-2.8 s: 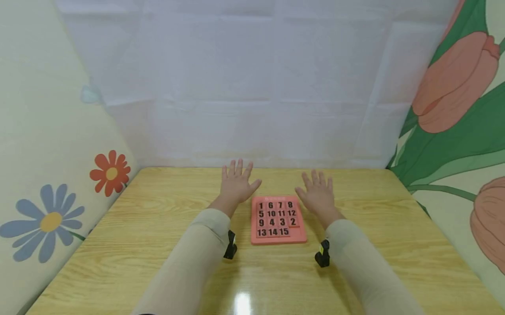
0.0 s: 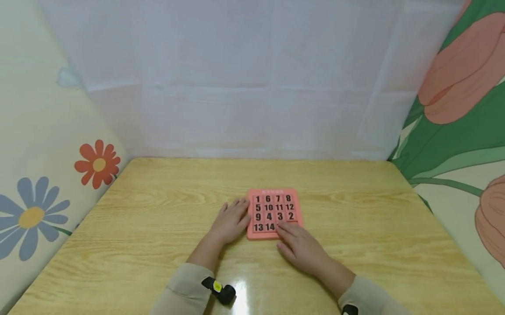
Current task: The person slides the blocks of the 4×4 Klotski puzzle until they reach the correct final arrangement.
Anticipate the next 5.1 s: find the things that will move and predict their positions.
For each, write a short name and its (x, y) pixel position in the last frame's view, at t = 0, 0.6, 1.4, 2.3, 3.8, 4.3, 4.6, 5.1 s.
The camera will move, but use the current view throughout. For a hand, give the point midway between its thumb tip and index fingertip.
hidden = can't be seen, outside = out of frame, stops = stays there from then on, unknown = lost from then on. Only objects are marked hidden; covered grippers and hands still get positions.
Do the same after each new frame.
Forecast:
pink number tile 15: (282, 227) (292, 226) hidden hidden (293, 227) stops
pink number tile 14: (270, 227) (270, 227) (270, 227) (279, 226) stops
pink number tile 13: (259, 227) (259, 227) (259, 227) (259, 227) (259, 228) (264, 228) (267, 228) (270, 228)
right hand: (260, 234) (270, 234) (257, 235) (258, 234) (240, 237) (244, 236) (247, 236) (250, 236)

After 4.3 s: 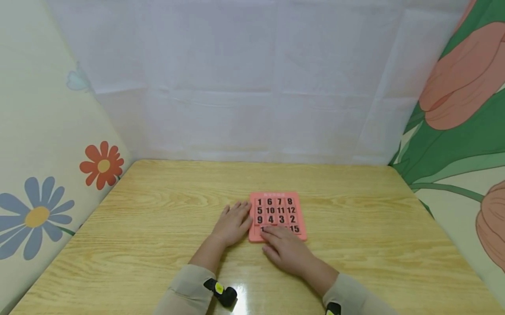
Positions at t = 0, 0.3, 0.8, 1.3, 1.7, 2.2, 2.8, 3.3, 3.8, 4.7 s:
pink number tile 9: (260, 220) (260, 220) (260, 220) (260, 220) (260, 220) (260, 222) (260, 228) stops
right hand: (246, 238) (248, 238) (251, 238) (247, 236) (240, 227) (240, 229) (240, 235) (241, 237) (243, 232) (239, 219)

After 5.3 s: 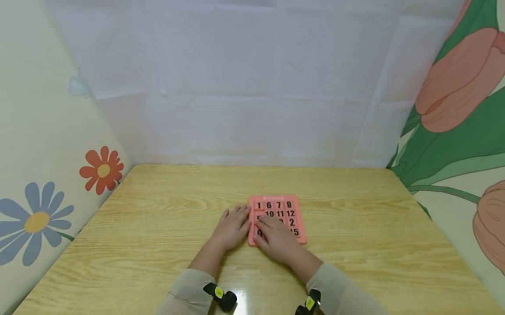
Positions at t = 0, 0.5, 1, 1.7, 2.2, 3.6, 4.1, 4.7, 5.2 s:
pink number tile 10: (270, 214) (270, 214) (270, 214) (269, 214) (261, 214) stops
pink number tile 11: (280, 214) (280, 214) (280, 214) (280, 214) (280, 214) (280, 214) (277, 214) (269, 215) (269, 214)
pink number tile 12: (290, 214) (290, 214) (290, 214) (290, 214) (290, 214) hidden hidden (279, 214) (279, 214)
right hand: (239, 227) (238, 229) (239, 230) (248, 222) (240, 223) (261, 219) (258, 220) (251, 220) (264, 223)

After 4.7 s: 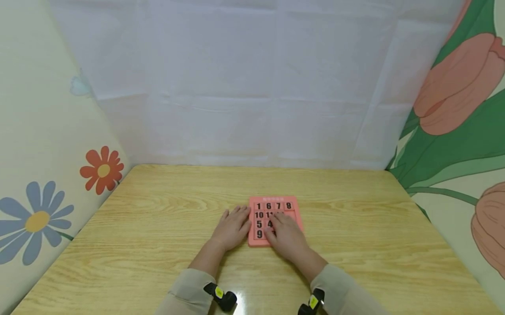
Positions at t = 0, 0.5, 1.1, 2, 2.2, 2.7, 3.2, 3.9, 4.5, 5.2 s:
pink number tile 3: (281, 224) (281, 224) (281, 224) (281, 224) (282, 224) (288, 224) hidden hidden hidden (291, 223)
pink number tile 4: (270, 224) (270, 224) (270, 224) (270, 224) (270, 224) (270, 224) (270, 224) (274, 224) (281, 224) hidden
right hand: (251, 220) (264, 224) (269, 227) (263, 224) (259, 229) (265, 228) (264, 228) (251, 230) (260, 230) (246, 222)

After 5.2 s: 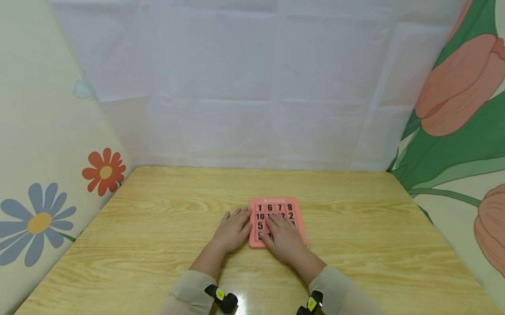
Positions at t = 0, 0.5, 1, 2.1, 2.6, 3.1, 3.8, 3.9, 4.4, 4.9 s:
right hand: (247, 224) (248, 229) (248, 233) (247, 215) (248, 222) (253, 219) (249, 216) (247, 216) (258, 213) (262, 213)

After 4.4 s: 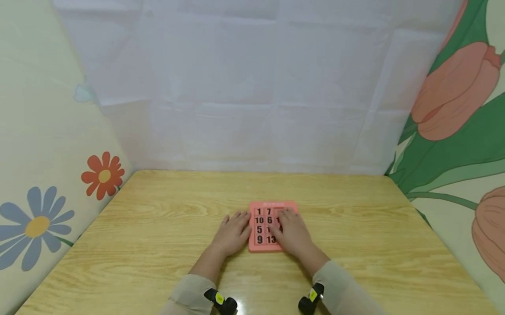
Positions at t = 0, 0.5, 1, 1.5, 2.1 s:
right hand: (258, 216) (261, 216) (253, 217) (272, 219) (272, 220)

